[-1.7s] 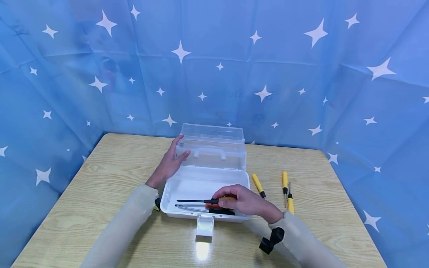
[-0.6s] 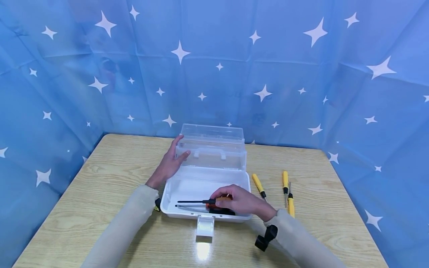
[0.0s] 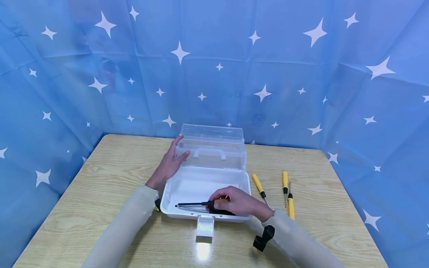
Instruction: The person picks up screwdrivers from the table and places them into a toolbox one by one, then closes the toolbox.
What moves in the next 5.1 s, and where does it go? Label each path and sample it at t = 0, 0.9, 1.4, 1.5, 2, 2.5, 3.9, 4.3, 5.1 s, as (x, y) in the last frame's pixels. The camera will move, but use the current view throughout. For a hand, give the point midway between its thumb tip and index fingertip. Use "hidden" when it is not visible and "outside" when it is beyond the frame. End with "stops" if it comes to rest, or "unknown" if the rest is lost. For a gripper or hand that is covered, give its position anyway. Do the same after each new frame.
right hand: (217, 205) (218, 208) (220, 210) (220, 210) (220, 209) (220, 209) (237, 199) (248, 194) (269, 190)

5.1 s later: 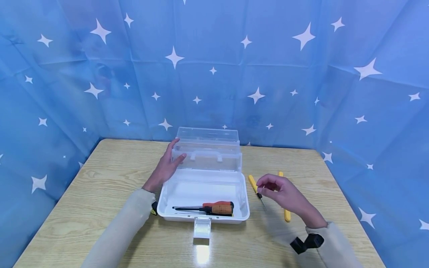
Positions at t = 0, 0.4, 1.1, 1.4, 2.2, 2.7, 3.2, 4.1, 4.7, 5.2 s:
small yellow screwdriver: (287, 214) (287, 214) (287, 214) (287, 214) (287, 214) (287, 214) (285, 201) stops
right hand: (264, 189) (274, 188) (289, 187) (291, 187) (298, 192) (295, 198) (291, 199) (292, 200) stops

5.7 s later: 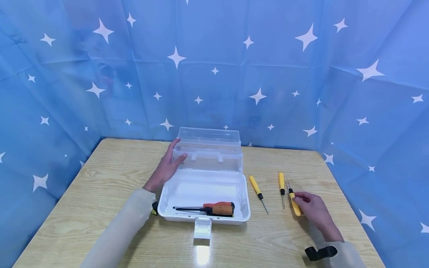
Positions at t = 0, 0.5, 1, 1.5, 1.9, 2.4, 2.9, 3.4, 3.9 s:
small yellow screwdriver: (293, 199) (294, 192) (295, 184) (292, 181) (286, 176) (276, 172) (267, 164) (260, 159) (250, 152)
right hand: (299, 196) (301, 189) (301, 182) (298, 179) (291, 174) (281, 170) (271, 164) (264, 159) (254, 151)

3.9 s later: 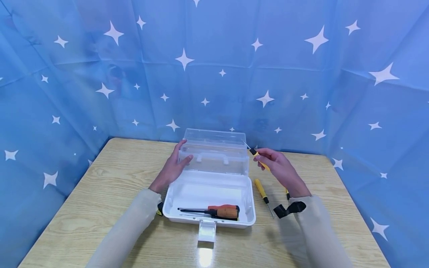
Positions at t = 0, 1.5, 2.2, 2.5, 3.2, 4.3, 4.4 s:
small yellow screwdriver: (257, 155) (241, 144) (235, 140) (231, 140) (226, 143) (221, 152) (221, 153)
right hand: (261, 154) (245, 144) (239, 140) (235, 140) (230, 144) (225, 153) (225, 153)

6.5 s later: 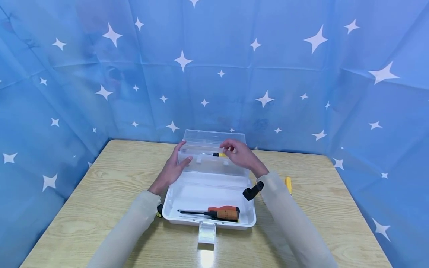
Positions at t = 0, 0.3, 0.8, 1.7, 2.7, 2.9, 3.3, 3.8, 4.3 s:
right hand: (227, 150) (231, 147) (246, 145) (282, 165) (301, 180) (302, 182) (302, 186) (299, 189) (296, 185)

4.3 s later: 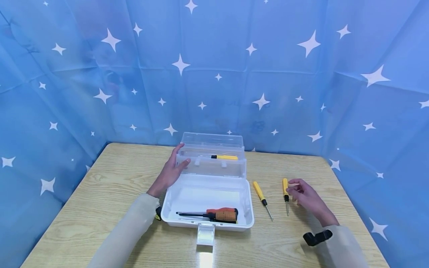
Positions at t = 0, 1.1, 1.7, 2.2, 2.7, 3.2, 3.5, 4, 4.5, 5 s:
small yellow screwdriver: (286, 195) (287, 196) (289, 196) (290, 196) (291, 196) (293, 195) (295, 194) (296, 190) (296, 188) (293, 184)
right hand: (293, 186) (291, 186) (294, 187) (294, 187) (295, 186) (298, 185) (300, 185) (299, 181) (298, 178) (296, 174)

